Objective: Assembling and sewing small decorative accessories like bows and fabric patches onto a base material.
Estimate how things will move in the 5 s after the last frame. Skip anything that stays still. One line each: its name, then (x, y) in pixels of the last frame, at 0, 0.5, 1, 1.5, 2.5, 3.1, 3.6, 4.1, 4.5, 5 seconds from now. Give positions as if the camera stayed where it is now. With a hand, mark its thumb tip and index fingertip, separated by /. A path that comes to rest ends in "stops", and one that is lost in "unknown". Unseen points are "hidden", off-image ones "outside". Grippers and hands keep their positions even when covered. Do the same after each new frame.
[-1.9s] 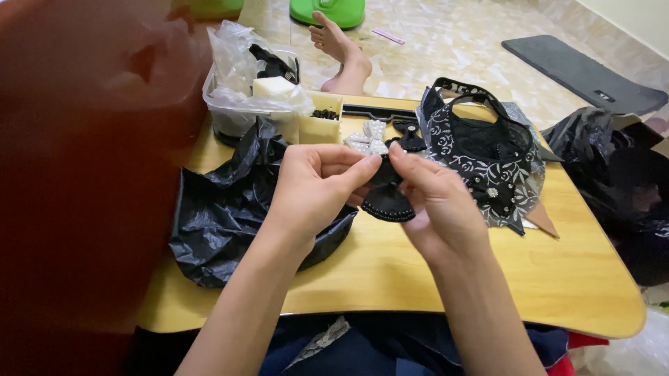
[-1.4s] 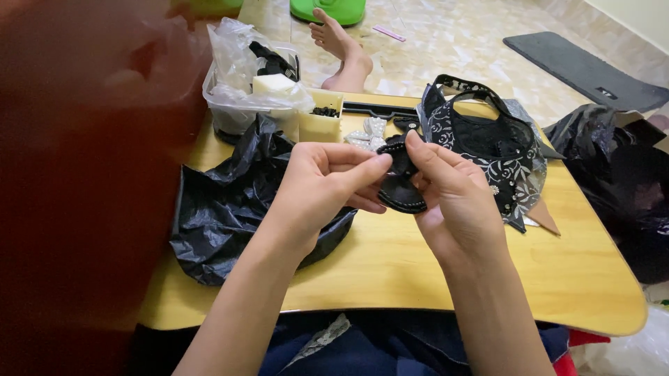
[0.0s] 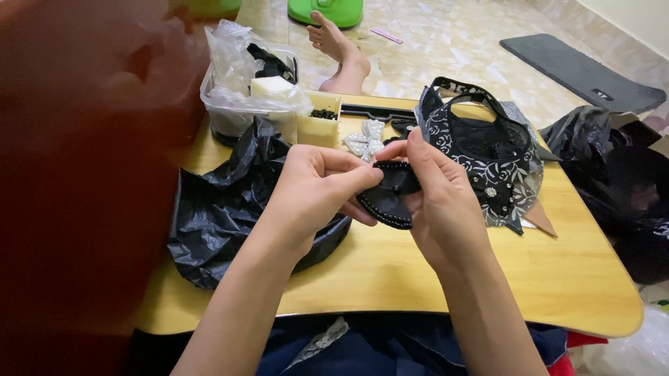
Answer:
black beaded fabric bow: (391, 192) (398, 196) (381, 185) (361, 165) (363, 174) (366, 184) (366, 186) (371, 188) (365, 187) (365, 187)
left hand: (375, 176)/(381, 182) (386, 184)/(384, 182) (395, 183)/(380, 178) (360, 158)/(361, 161) (361, 167)/(364, 169) (364, 178)/(372, 180) (363, 178)/(371, 179) (385, 186)/(376, 193) (370, 183)/(371, 184) (370, 183)/(370, 186)
right hand: (419, 133)/(384, 159) (406, 144)/(384, 162) (401, 144)/(395, 149) (370, 167)/(386, 128) (405, 139)/(376, 150) (382, 153)/(377, 164) (380, 157)/(374, 168) (386, 155)/(381, 168) (385, 157)/(376, 169) (385, 162)/(378, 170)

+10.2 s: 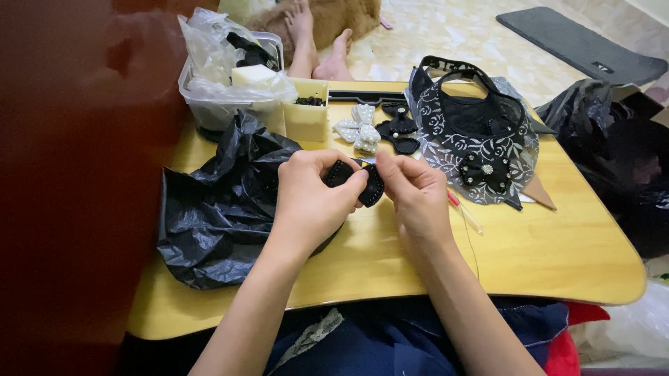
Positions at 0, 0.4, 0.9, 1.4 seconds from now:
right hand: (379, 152)/(370, 167) (372, 157)/(366, 169) (370, 160)/(366, 172) (366, 160)/(366, 175)

